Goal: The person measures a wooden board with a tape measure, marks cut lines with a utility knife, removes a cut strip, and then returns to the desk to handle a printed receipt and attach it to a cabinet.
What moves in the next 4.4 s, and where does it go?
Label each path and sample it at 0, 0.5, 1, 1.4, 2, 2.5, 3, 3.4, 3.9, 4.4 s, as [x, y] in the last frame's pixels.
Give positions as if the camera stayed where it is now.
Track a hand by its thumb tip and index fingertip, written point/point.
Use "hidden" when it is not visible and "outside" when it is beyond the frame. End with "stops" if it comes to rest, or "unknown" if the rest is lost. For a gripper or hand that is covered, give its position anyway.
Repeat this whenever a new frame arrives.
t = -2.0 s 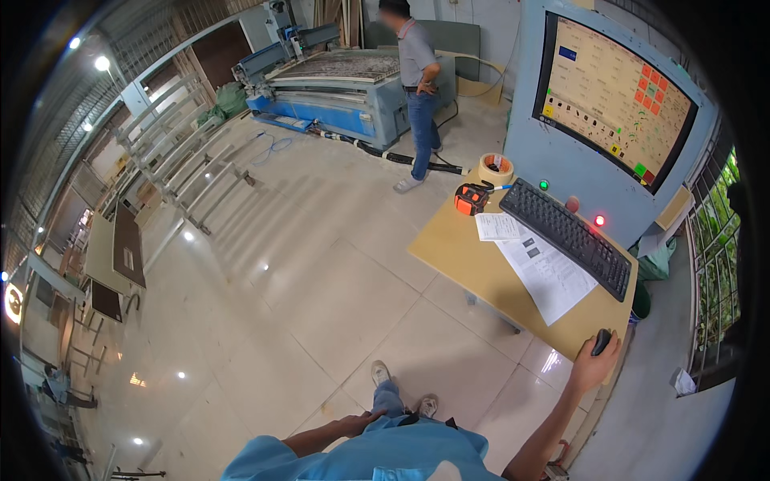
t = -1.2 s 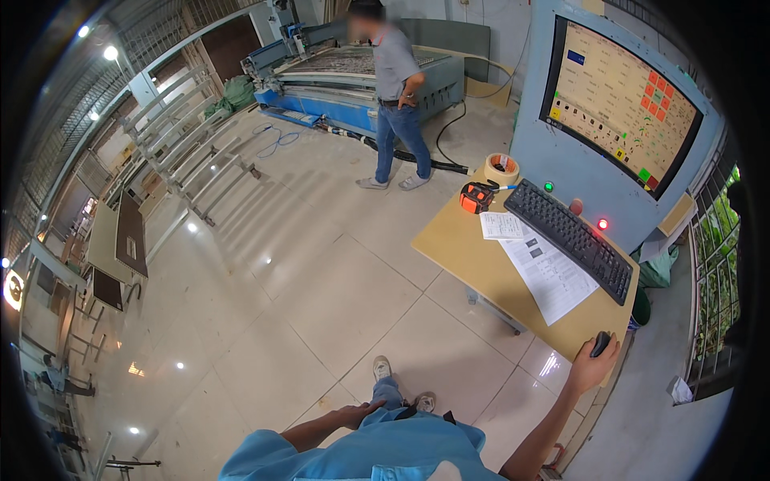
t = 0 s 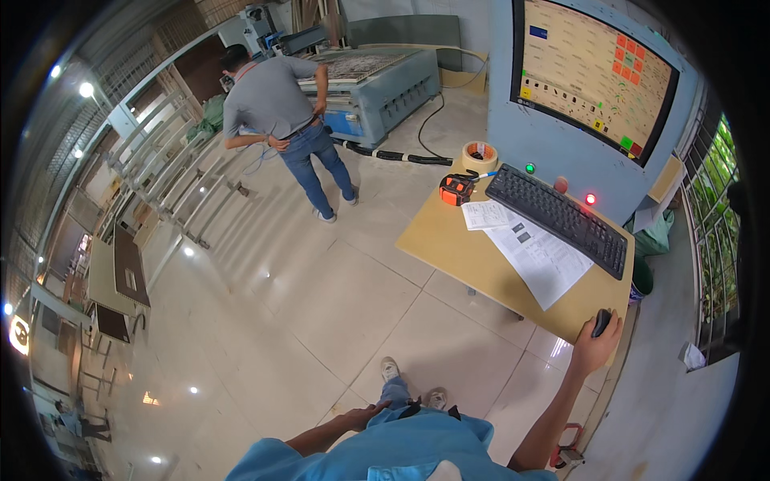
large printed paper sheet: [537, 253] [537, 253] [537, 253] [537, 253] [537, 253] [537, 252] [543, 263] [539, 256] [556, 233] [546, 238]
blue and white pen: [486, 176] [486, 176] [486, 176] [486, 176] [486, 176] [486, 176] [486, 176] [486, 176] [462, 182] [571, 181]
left hand: [374, 435]/[389, 401] [369, 430]/[383, 398] [363, 425]/[380, 397] [369, 416]/[387, 390] [415, 390]/[422, 370] [482, 246]/[492, 226] [459, 207]/[452, 173] [461, 215]/[454, 184] [458, 213]/[450, 181] [522, 231]/[528, 215]
right hand: [597, 321]/[617, 311] [595, 322]/[615, 311] [593, 323]/[613, 312] [591, 323]/[614, 313] [594, 319]/[607, 306] [530, 296]/[536, 279] [564, 308]/[563, 289] [562, 292]/[564, 278] [474, 187]/[472, 185] [575, 177]/[569, 179]

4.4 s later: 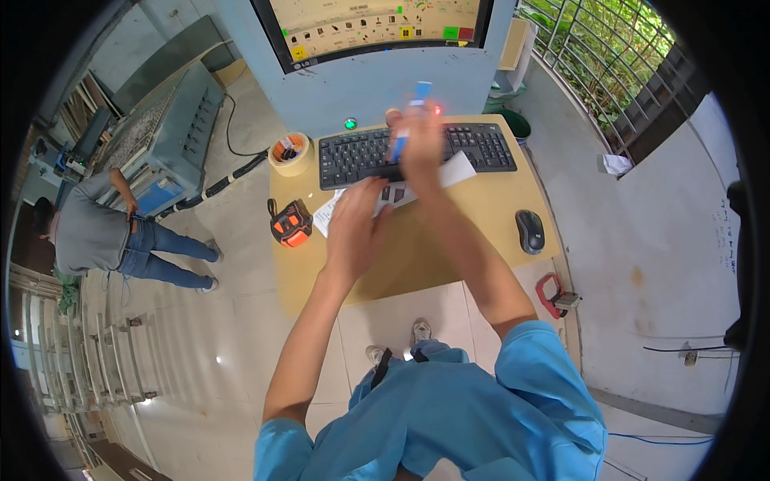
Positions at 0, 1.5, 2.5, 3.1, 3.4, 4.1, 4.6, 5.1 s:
orange and black tape measure: [291, 224] [291, 224] [318, 214] [323, 245] [337, 274] [339, 271] [251, 314] [215, 294]
large printed paper sheet: [415, 190] [410, 217] stops
blue and white pen: [410, 121] [495, 190] [473, 235] [434, 198] stops
roll of masking tape: [290, 153] [290, 153] [290, 153] [290, 153] [291, 154] [389, 213] [381, 215] [381, 215]
left hand: [387, 207]/[382, 187] [442, 281]/[445, 250] [341, 229]/[310, 195] [348, 257]/[315, 228] [360, 288]/[327, 252] [366, 289]/[336, 251] [247, 322]/[247, 288] [202, 285]/[221, 276]
right hand: [409, 108]/[402, 113] [465, 193]/[468, 196] [456, 224]/[450, 202] [439, 198]/[435, 182] [310, 171]/[306, 162] [419, 229]/[406, 214] [274, 305]/[267, 275] [211, 307]/[203, 270]

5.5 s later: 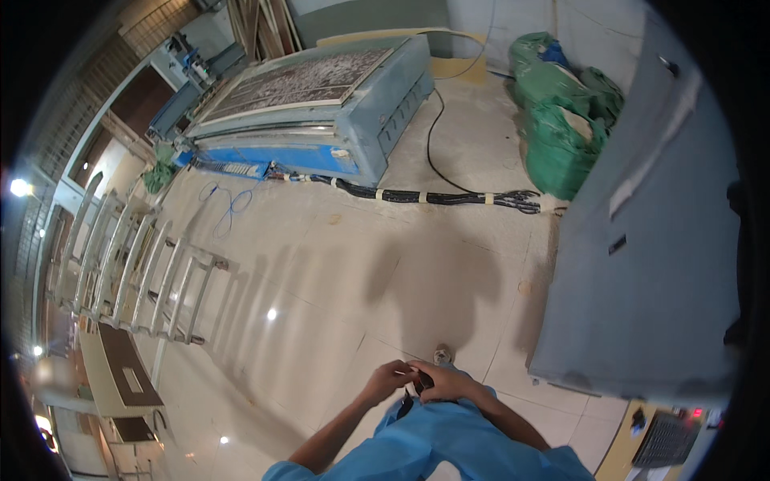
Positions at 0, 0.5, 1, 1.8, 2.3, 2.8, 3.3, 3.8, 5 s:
orange and black tape measure: [422, 380] [450, 208] [445, 80] [417, 36] [397, 40] [396, 46] [397, 46] [414, 38] [342, 51]
left hand: [415, 376]/[413, 377] [279, 285]/[289, 288] [405, 151]/[406, 158] [413, 136]/[415, 143] [409, 105]/[411, 113] [439, 90]/[443, 96] [419, 73]/[421, 78] [404, 51]/[408, 56] [354, 67]/[355, 71]
right hand: [425, 401]/[414, 367] [440, 218]/[442, 224] [438, 85]/[447, 87] [420, 41]/[419, 43] [398, 44]/[397, 48] [401, 50]/[394, 51] [401, 50]/[394, 52] [415, 40]/[417, 46] [336, 53]/[341, 55]

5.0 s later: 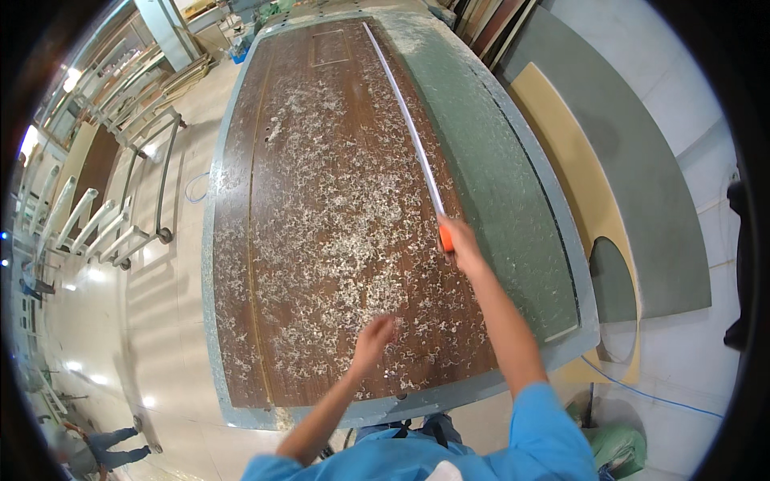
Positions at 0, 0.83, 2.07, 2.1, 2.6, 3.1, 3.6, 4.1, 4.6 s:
orange and black tape measure: [446, 237] [476, 305] [483, 413] [483, 414] [463, 462] outside [305, 472] [189, 472] outside
left hand: [390, 323]/[392, 319] [403, 386]/[406, 382] [439, 430]/[441, 425] [438, 429]/[440, 424] [444, 258]/[454, 265] [240, 356]/[246, 361] [230, 466]/[234, 469] outside/[196, 479] outside
right hand: [440, 215]/[444, 229] [458, 302]/[470, 298] [473, 414]/[487, 403] [473, 414]/[488, 404] [450, 456]/[451, 443] [424, 480]/[418, 466] outside/[296, 467] [188, 477]/[186, 469] outside

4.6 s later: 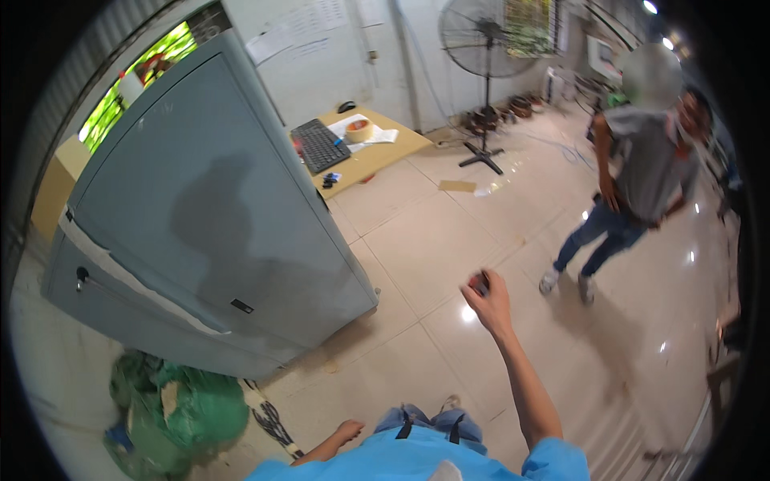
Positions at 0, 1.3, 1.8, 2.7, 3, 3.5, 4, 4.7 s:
left hand: [365, 422]/[362, 428] [501, 448]/[504, 442] outside outside outside unknown
right hand: [463, 288]/[482, 272] [473, 364]/[477, 363] [487, 411]/[494, 407] outside outside outside outside unknown

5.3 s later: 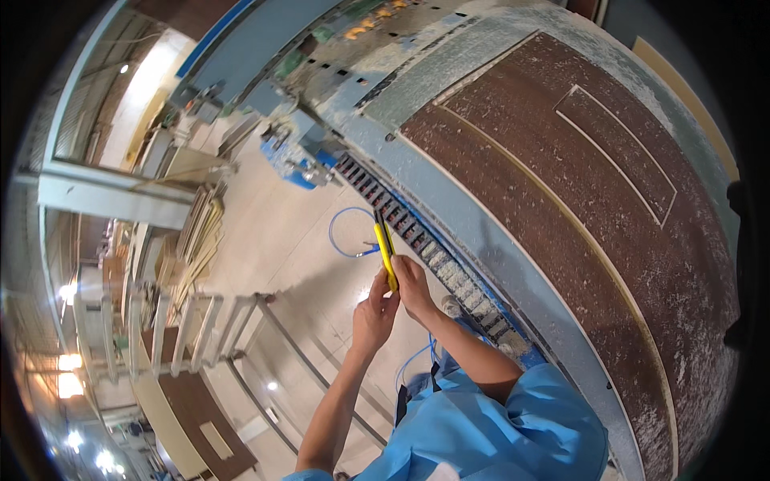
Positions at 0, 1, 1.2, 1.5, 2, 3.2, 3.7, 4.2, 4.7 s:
yellow utility knife: [385, 250] [549, 33] [549, 39] hidden hidden [594, 394] [581, 401] [582, 436] [623, 448]
long narrow brown wooden strip: [564, 265] [564, 265] [564, 265] [564, 265] [564, 265] [552, 306] [527, 284] [507, 291] [510, 262]
left hand: [395, 295]/[385, 269] [443, 118]/[440, 114] [441, 119]/[439, 116] [440, 117]/[439, 113] [442, 117]/[442, 115] [422, 214]/[426, 221] [452, 228]/[461, 232] [411, 255]/[427, 253] [398, 258]/[414, 255]
right hand: [394, 255]/[387, 267] [550, 35]/[554, 38] [552, 37]/[554, 43] [551, 34]/[555, 40] [537, 55]/[544, 58] [593, 375]/[584, 378] [592, 387]/[585, 378] [586, 424]/[587, 414] [636, 438]/[636, 429]

